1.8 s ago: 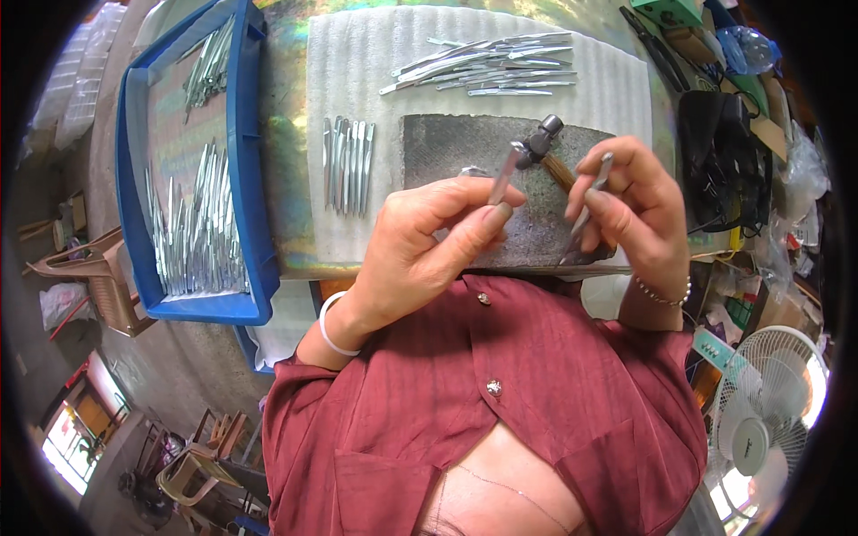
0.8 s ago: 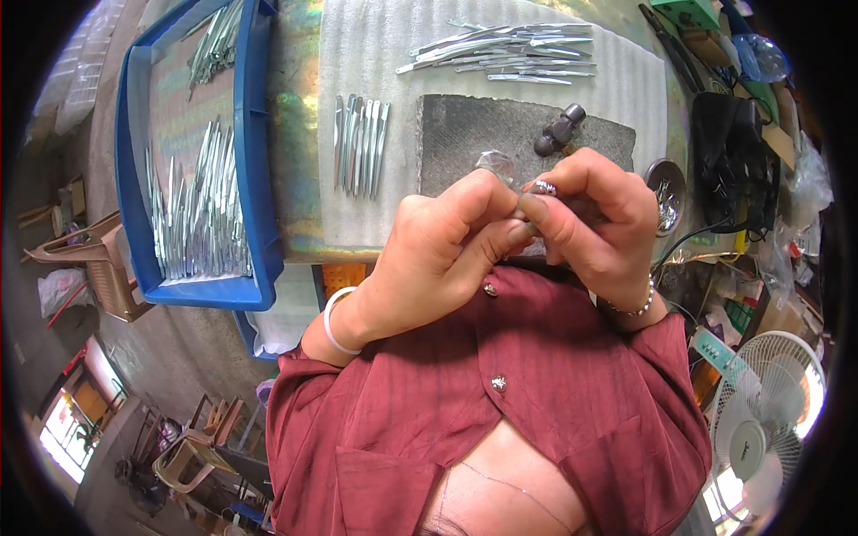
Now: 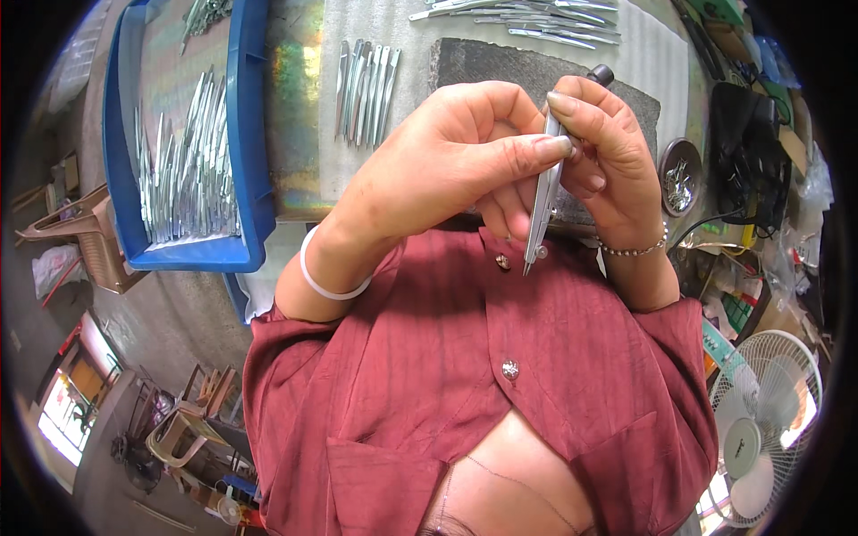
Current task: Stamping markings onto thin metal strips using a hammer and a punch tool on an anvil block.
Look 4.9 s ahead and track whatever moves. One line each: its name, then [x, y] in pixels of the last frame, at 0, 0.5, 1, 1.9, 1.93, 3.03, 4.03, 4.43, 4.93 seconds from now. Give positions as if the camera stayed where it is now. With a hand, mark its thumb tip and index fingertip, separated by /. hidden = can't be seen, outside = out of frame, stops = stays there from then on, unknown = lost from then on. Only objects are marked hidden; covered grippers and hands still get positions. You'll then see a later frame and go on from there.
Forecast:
thin silver metal strip: [542, 188] [557, 180] [504, 139] [544, 184] [541, 184] [503, 180] [563, 169] stops
silver compass leg with thumbscrew: [551, 192] [562, 186] [691, 104] [665, 87] stops
left hand: [561, 138]/[545, 153] [578, 132]/[561, 149] [516, 139]/[510, 112] [524, 213]/[521, 200] [522, 216]/[520, 202] [512, 195]/[510, 190] [566, 179]/[568, 167] [562, 192]/[536, 178] [564, 198]/[538, 175]
right hand: [565, 98]/[565, 119] [582, 104]/[576, 115] [711, 66]/[703, 75] [550, 189]/[548, 179] [549, 187]/[546, 177] [506, 134]/[499, 143] [565, 113]/[552, 118] [575, 120]/[559, 123] [580, 119]/[562, 122]

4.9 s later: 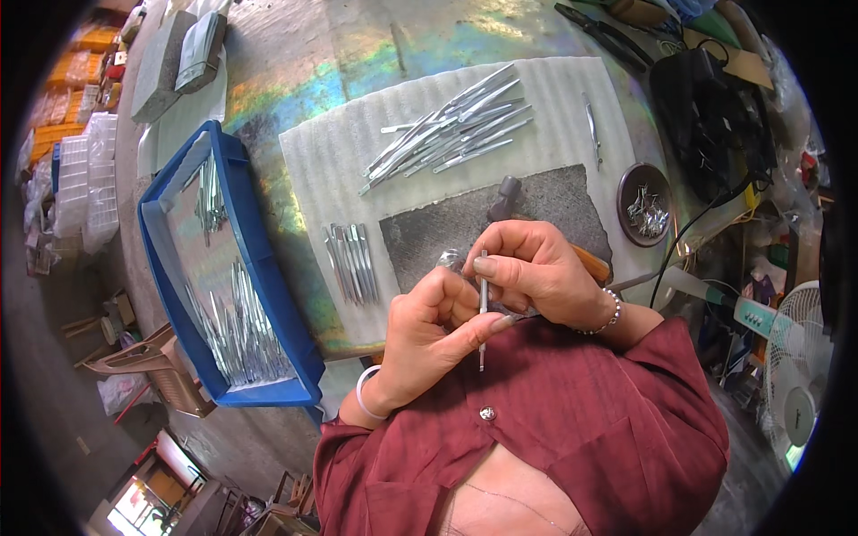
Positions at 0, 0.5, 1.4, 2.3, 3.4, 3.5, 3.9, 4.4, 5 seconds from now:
thin silver metal strip: [484, 306] [480, 313] [434, 308] [424, 340] [426, 343] [427, 343] [357, 334] [363, 263] hidden
ball-peen hammer with wooden handle: [508, 205] [508, 205] [508, 205] [508, 205] [508, 205] [508, 205] [508, 205] [521, 235] [534, 234]
left hand: [497, 318]/[472, 309] [486, 317]/[477, 315] [422, 327]/[428, 311] [429, 350]/[431, 340] [429, 350]/[442, 332] [429, 349]/[442, 331] [344, 341]/[351, 322] [357, 254]/[339, 244] [376, 183]/[366, 172]
right hand: [482, 261]/[471, 268] [468, 279]/[469, 279] [431, 282]/[442, 282] [405, 308]/[420, 312] [413, 301]/[405, 312] [411, 303]/[406, 312] [417, 331]/[401, 320] [532, 238]/[526, 214] [555, 251]/[544, 214]

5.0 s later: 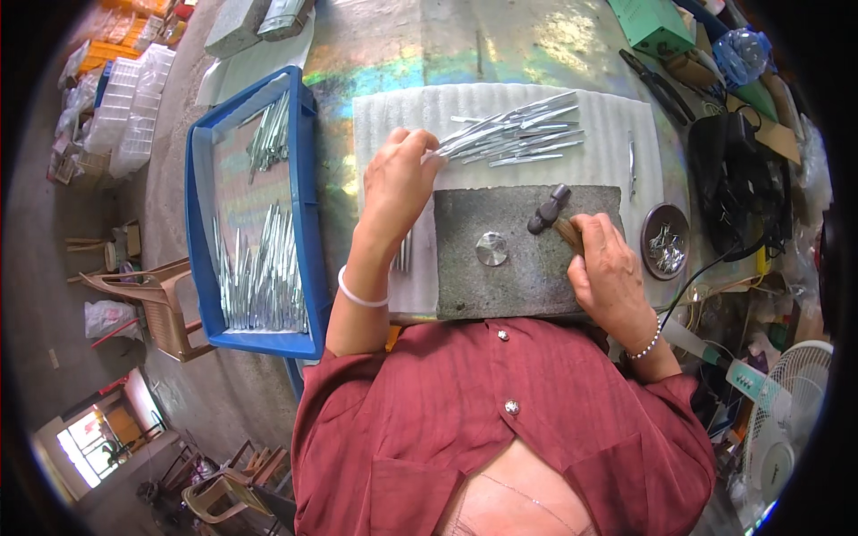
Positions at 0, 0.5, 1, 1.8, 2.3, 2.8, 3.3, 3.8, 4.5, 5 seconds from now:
ball-peen hammer with wooden handle: [570, 234] [589, 242] [692, 237] [680, 235] [679, 234] [623, 228] [526, 249] [528, 249] [524, 240] [543, 233]
thin silver metal strip: [449, 145] [451, 143] [445, 231] [448, 241] [438, 252] [430, 257] [435, 251] [443, 249] [408, 247] [421, 243]
tiny metal pin: hidden hidden hidden hidden hidden [585, 250] [487, 273] [486, 264] [453, 254] [477, 257]
left hand: [437, 161]/[430, 150] [429, 163]/[420, 158] [426, 237]/[424, 229] [463, 245]/[465, 234] [456, 254]/[457, 244] [461, 262]/[464, 252] [453, 256]/[461, 251] [448, 252]/[461, 252] [415, 249]/[428, 240] [467, 254]/[466, 245]
right hand: [583, 259]/[580, 221] [592, 256]/[594, 225] [678, 239]/[684, 230] [672, 235]/[677, 238] [660, 238]/[661, 231] [599, 241]/[596, 235] [497, 270]/[501, 269] [490, 269]/[497, 259] [506, 264]/[507, 216] [527, 250]/[528, 218]

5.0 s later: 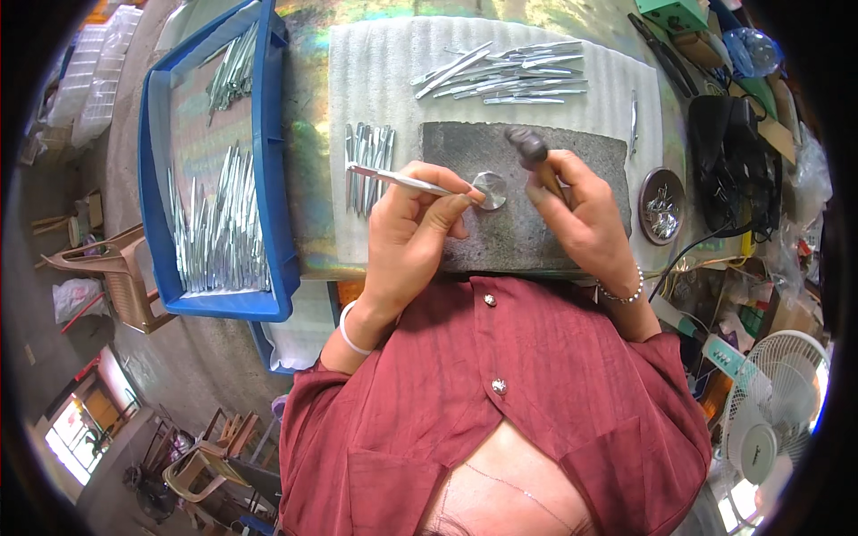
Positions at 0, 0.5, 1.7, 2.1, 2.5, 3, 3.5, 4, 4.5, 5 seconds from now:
silver compass leg with thumbscrew: [634, 125] [634, 125] [634, 125] [634, 125] [634, 125] [634, 125] [634, 125] [634, 125] [638, 108] [624, 203]
ball-peen hammer with wooden handle: [547, 178] [570, 182] [526, 260] [592, 227] [601, 306] [585, 303] [657, 264] [585, 176] [565, 144] [565, 144]
thin silver metal strip: [406, 181] [433, 194] hidden [508, 215] [509, 210] [509, 213] [462, 183] [414, 159] [412, 193] [487, 185]
tiny metal pin: [473, 200] hidden hidden [527, 227] [531, 223] hidden hidden hidden hidden hidden
left hand: [461, 195]/[460, 185] [474, 200]/[478, 196] [492, 230]/[498, 204] [485, 211]/[494, 203] [488, 206]/[493, 203] [478, 207]/[497, 199] [488, 202]/[496, 195] [445, 172]/[463, 171] [445, 209]/[455, 176] [490, 213]/[503, 176]
right hand: [528, 196]/[529, 161] [543, 198]/[536, 172] [525, 252]/[524, 230] [594, 254]/[593, 192] [618, 299]/[617, 252] [608, 303]/[604, 248] [652, 275]/[661, 220] [597, 196]/[599, 163] [639, 105]/[643, 86] [637, 189]/[628, 181]

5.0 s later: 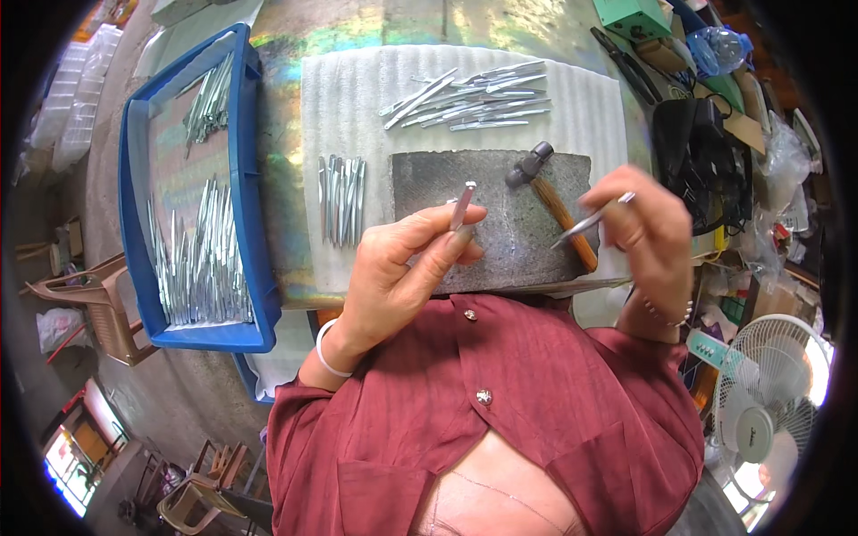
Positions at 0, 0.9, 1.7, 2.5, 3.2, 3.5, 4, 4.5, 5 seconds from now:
silver compass leg with thumbscrew: [591, 221] [486, 234] [467, 277] [471, 263] [483, 263] [498, 274] [519, 278] [529, 293] [529, 290]
thin silver metal strip: [460, 212] [484, 234] [472, 272] [470, 262] [483, 261] [498, 271] [514, 275] [524, 288] [524, 286]
left hand: [463, 239]/[475, 202] [477, 256]/[486, 242] [476, 257]/[471, 259] [483, 228]/[472, 242] [494, 224]/[483, 245] [515, 240]/[494, 257] [527, 235]/[513, 258] [546, 257]/[523, 270] [545, 257]/[522, 270]
right hand: [603, 207]/[594, 200] [483, 246]/[493, 223] [480, 219]/[488, 228] [480, 187]/[483, 202] [502, 184]/[500, 204] [522, 196]/[520, 215] [535, 200]/[533, 221] [552, 219]/[546, 238] [552, 219]/[546, 238]

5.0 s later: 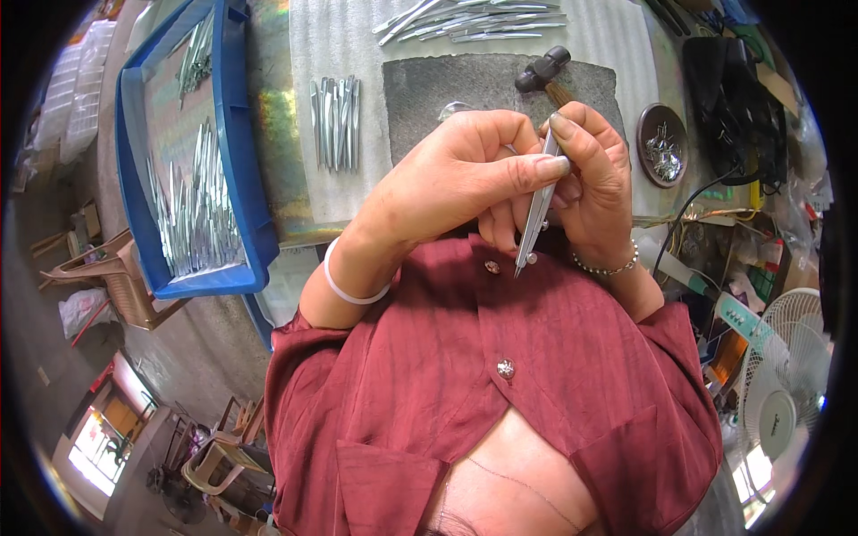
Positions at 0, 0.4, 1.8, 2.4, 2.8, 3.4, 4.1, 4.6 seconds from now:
silver compass leg with thumbscrew: [543, 201] [540, 197] hidden [628, 49] stops
thin silver metal strip: [536, 198] [532, 194] [437, 117] [500, 171] [490, 206] [490, 199] [475, 188] [475, 182]
left hand: [560, 160]/[534, 180] [553, 153]/[529, 176] [402, 106]/[410, 87] [493, 207]/[487, 195] [492, 217]/[483, 217] [495, 204]/[504, 192] [491, 214]/[463, 194] [485, 200]/[469, 196]
right hand: [566, 118]/[561, 143] [560, 113]/[556, 138] [598, 71]/[594, 41] [495, 166]/[485, 162] [491, 159]/[490, 167] [487, 146]/[478, 153] [482, 130]/[465, 138] [466, 146]/[476, 151]

